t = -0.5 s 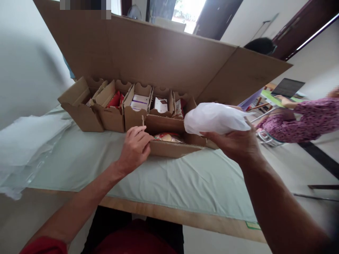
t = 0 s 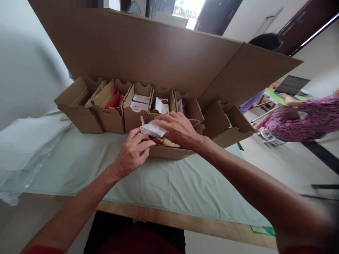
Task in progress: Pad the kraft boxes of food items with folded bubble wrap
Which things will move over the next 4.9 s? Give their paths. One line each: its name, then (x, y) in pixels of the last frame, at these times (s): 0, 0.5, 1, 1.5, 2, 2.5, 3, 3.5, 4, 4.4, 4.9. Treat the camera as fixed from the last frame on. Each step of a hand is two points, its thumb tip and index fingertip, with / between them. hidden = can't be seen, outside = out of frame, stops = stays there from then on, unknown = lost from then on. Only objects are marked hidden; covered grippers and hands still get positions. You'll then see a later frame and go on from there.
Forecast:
folded bubble wrap: (154, 130) (152, 134) (152, 131) (155, 130) (155, 130) (138, 140) (139, 151) (161, 172) (180, 186) (196, 163) (205, 148)
kraft box with red and yellow snack packet: (171, 143) (171, 143) (171, 143) (171, 143) (170, 140) (152, 153) (162, 170) (186, 183) (202, 186) (206, 159) (214, 143)
left hand: (147, 144)/(155, 144) (147, 141)/(155, 142) (148, 140)/(156, 140) (143, 146)/(139, 126) (155, 149)/(146, 132) unknown
right hand: (160, 132)/(152, 124) (154, 130)/(150, 132) (159, 133)/(150, 136) (180, 123)/(168, 123) (188, 154)/(192, 143) (186, 173)/(182, 162) (193, 190)/(187, 181) (220, 187)/(211, 174) (228, 188)/(225, 174) (227, 172)/(217, 159) (217, 162)/(214, 159)

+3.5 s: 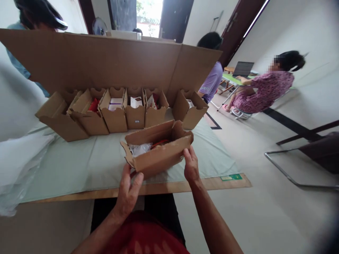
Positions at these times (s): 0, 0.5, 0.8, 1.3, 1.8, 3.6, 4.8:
folded bubble wrap: (140, 149) (159, 158) (170, 139) (176, 127) (174, 112) hidden hidden
kraft box with red and yellow snack packet: (158, 150) (174, 152) (175, 133) (179, 121) (177, 109) (172, 102) (172, 102)
kraft box with red and white snack packet: (156, 107) (156, 107) (156, 107) (156, 107) (156, 107) (156, 107) (155, 125)
left hand: (139, 173)/(134, 159) (156, 171)/(152, 161) (166, 156)/(161, 145) (171, 150)/(166, 137) (175, 135)/(168, 123) (140, 186)/(134, 171) (134, 147)/(128, 134)
right hand: (183, 147)/(179, 142) (194, 149)/(193, 142) (192, 139)/(186, 133) (186, 135)/(185, 134) (179, 127)/(181, 124) unknown

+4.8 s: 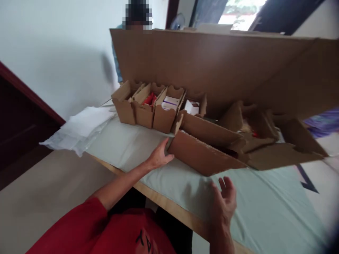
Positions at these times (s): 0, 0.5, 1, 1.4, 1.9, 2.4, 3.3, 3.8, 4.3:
bubble wrap sheet: hidden hidden (83, 122) (101, 139) (148, 167) (149, 164) (150, 171) (158, 172) (158, 172)
left hand: (170, 155)/(169, 139) (97, 136)/(96, 131) (83, 124)/(85, 126) (114, 150)/(118, 150) (153, 192)/(155, 191) (142, 152)/(146, 140) (141, 155)/(140, 156) (93, 130)/(91, 125) (95, 129)/(93, 125)
right hand: (210, 181)/(221, 175) (194, 178)/(196, 171) (189, 180)/(190, 176) (177, 177)/(178, 172) (166, 171)/(174, 162) (164, 158)/(160, 149) (166, 175)/(166, 168) (168, 179)/(170, 172) (168, 179)/(170, 172)

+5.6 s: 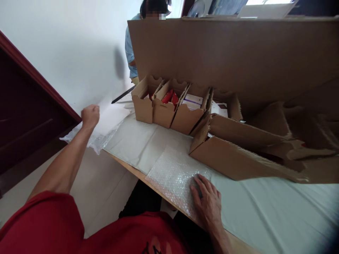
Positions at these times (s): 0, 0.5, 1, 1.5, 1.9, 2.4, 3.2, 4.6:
bubble wrap sheet: hidden (173, 176) (181, 182) stops
right hand: (194, 186)/(193, 178) (232, 202)/(202, 183) (201, 197)/(208, 182) (200, 202)/(194, 191) (197, 204)/(192, 190) (196, 205)/(193, 191) (202, 204)/(198, 192) (192, 219)/(187, 212)

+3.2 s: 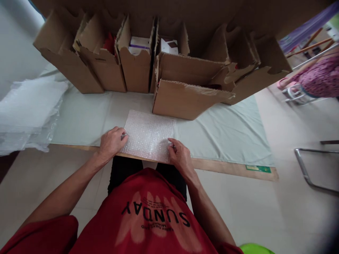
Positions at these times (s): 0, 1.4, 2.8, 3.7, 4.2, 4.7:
left hand: (124, 136)/(124, 135) (134, 157)/(137, 151) (128, 142)/(130, 140) (131, 130)/(129, 132) (130, 132)/(127, 125) (153, 150)/(157, 138)
right hand: (170, 147)/(166, 139) (164, 161)/(160, 158) (169, 146)/(171, 148) (172, 140)/(174, 131) (168, 142)/(166, 136) (167, 142)/(164, 138)

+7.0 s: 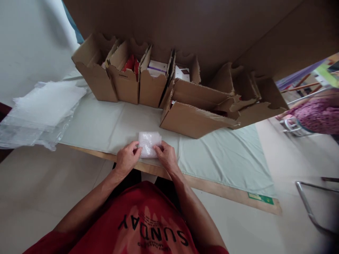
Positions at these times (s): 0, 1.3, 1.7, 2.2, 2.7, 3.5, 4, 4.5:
bubble wrap sheet: (149, 144) (150, 149) (149, 148) (150, 146) (145, 147) (155, 152) (266, 88) (239, 90)
left hand: (140, 148)/(140, 144) (142, 152)/(140, 149) (143, 152)/(145, 151) (142, 143)/(140, 145) (140, 144)/(142, 135) (147, 155)/(155, 142) (194, 96)/(193, 99) unknown
right hand: (154, 146)/(158, 151) (157, 154)/(159, 149) (155, 164)/(151, 156) (154, 140)/(153, 139) (148, 148)/(144, 144) (155, 158)/(154, 144) (269, 90)/(263, 91) (244, 89)/(241, 93)

